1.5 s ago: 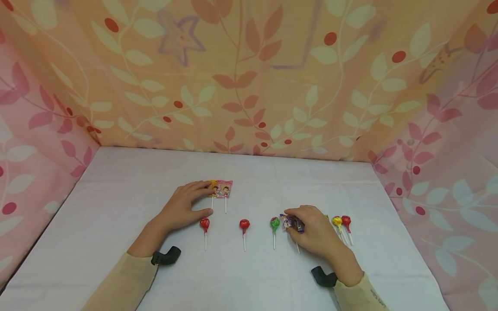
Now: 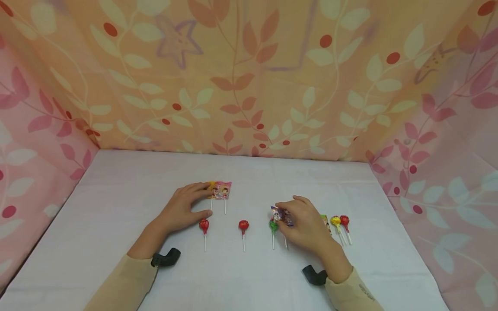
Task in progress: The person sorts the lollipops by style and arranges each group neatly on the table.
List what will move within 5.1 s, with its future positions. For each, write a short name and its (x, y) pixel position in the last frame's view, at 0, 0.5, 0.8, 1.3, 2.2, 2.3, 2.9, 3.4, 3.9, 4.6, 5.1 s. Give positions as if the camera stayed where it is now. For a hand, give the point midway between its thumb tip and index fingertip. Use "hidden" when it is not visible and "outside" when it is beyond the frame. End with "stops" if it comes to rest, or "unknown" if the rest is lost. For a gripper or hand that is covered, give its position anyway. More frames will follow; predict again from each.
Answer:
flat lollipop in purple packet: (282, 216) (278, 212) (273, 211) (268, 207) (256, 199) (255, 199) (249, 195) (248, 193) (244, 189) (239, 183) (236, 185)
right hand: (276, 215) (271, 212) (267, 211) (261, 206) (250, 199) (249, 198) (243, 194) (241, 193) (237, 188) (233, 183) (230, 184)

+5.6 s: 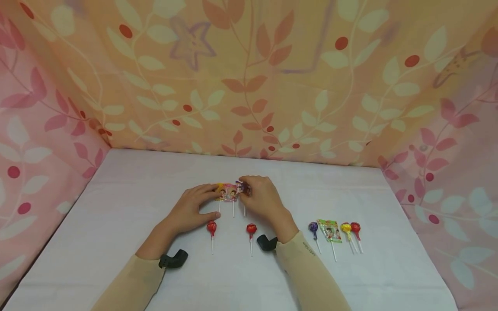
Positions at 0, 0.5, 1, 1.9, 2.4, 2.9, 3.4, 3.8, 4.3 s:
right hand: (238, 188) (237, 188) (236, 191) (236, 192) (236, 192) (236, 191) (236, 193) (236, 195) (235, 198)

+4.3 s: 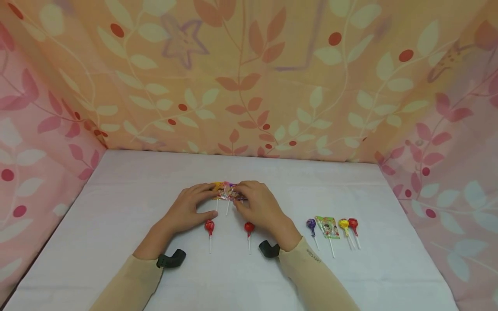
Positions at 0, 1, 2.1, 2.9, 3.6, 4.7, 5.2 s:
right hand: (232, 197) (234, 202) (247, 206) (262, 210) (270, 214) (294, 218) (302, 220)

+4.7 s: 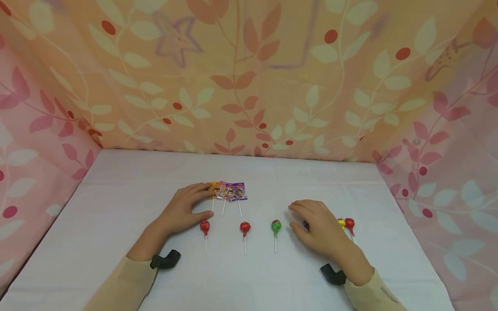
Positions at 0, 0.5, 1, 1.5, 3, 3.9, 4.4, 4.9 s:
right hand: (290, 218) (298, 220) (307, 221) (317, 222) (321, 228) stops

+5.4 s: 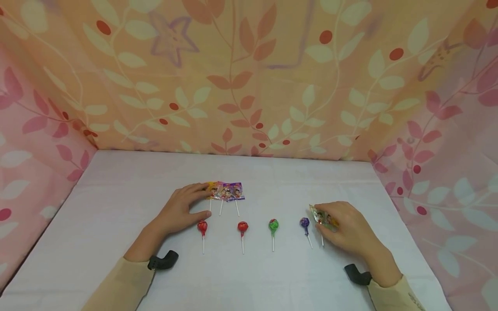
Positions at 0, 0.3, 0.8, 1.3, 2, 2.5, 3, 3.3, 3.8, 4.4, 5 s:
flat lollipop in green packet: (321, 216) (318, 213) (316, 209) (307, 205) (300, 201) (294, 198) (288, 196) (283, 195) (277, 192) (267, 190) (260, 188)
right hand: (316, 219) (312, 216) (311, 213) (303, 209) (296, 204) (289, 202) (283, 200) (279, 199) (271, 195) (262, 193) (253, 191)

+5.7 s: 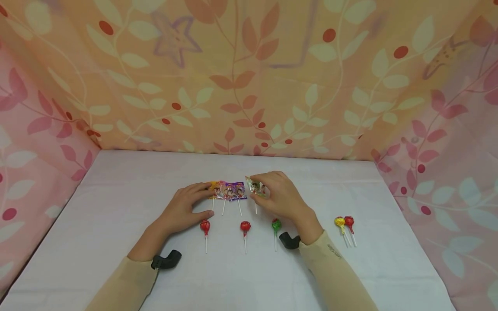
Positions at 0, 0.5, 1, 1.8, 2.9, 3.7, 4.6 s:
flat lollipop in green packet: (256, 186) (252, 185) (247, 185) (246, 187) stops
right hand: (249, 188) (245, 187) (240, 187) (240, 189) (239, 192) (239, 191) (239, 196)

